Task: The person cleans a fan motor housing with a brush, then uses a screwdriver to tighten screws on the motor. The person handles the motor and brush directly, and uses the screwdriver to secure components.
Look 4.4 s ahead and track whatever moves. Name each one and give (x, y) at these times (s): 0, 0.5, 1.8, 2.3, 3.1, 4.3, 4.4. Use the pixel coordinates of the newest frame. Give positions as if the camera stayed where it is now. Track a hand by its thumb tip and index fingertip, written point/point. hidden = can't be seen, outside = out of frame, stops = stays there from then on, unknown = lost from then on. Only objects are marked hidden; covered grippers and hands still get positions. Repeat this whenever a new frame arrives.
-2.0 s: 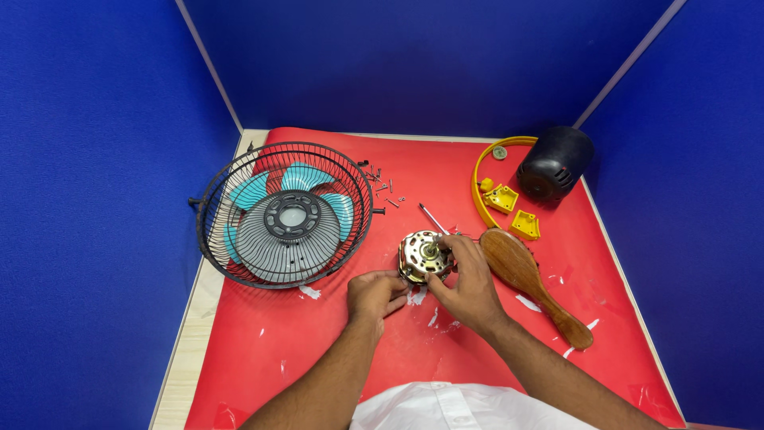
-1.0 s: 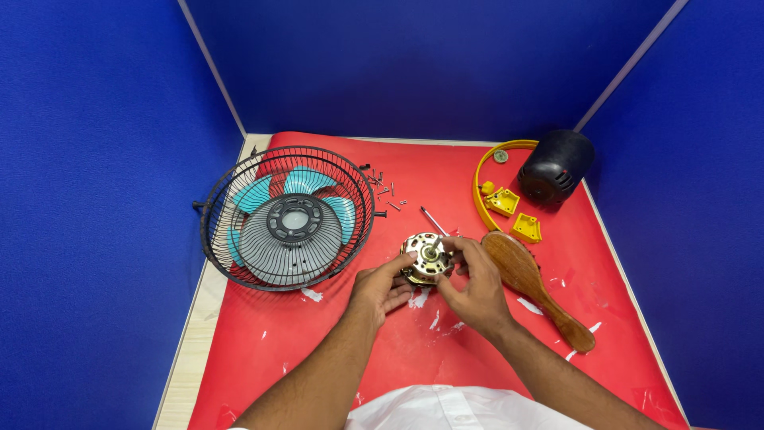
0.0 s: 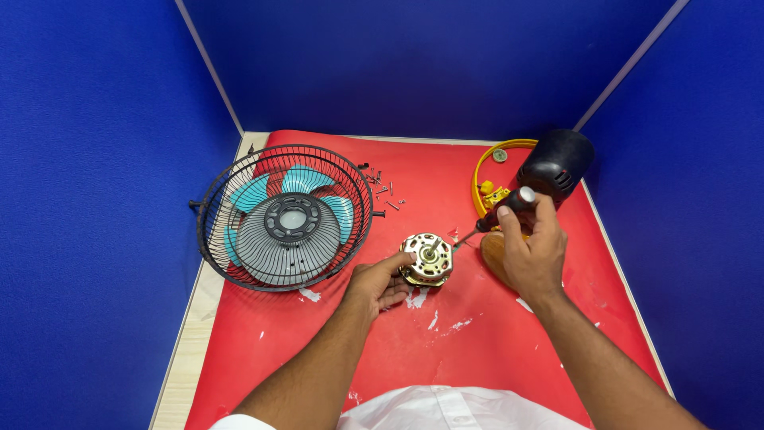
screwdriver with dark handle: (497, 214) (455, 210) (432, 227) (433, 229) (435, 233) (440, 230) (441, 230)
right hand: (501, 211)/(513, 199) (465, 198)/(484, 149) (431, 220)/(437, 178) (431, 223)/(435, 180) (439, 228)/(440, 187) (447, 220)/(433, 185) (447, 217)/(435, 184)

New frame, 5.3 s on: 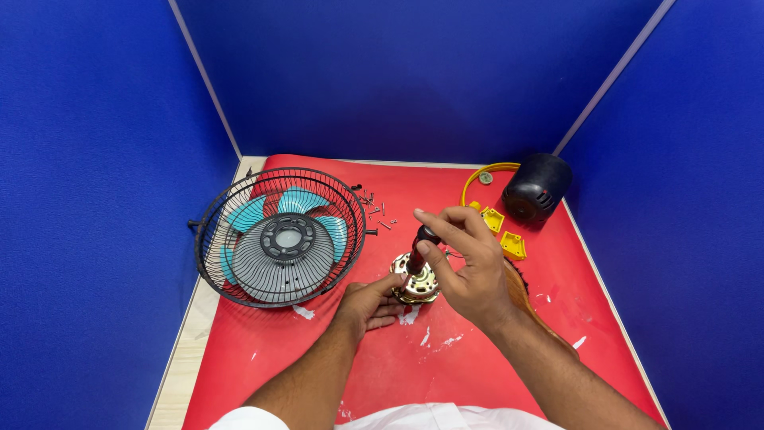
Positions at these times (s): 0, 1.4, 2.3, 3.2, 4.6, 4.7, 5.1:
right hand: (424, 246)/(420, 213) (419, 250)/(421, 212) (424, 259)/(419, 216) (420, 260)/(416, 218) (413, 260)/(414, 219) stops

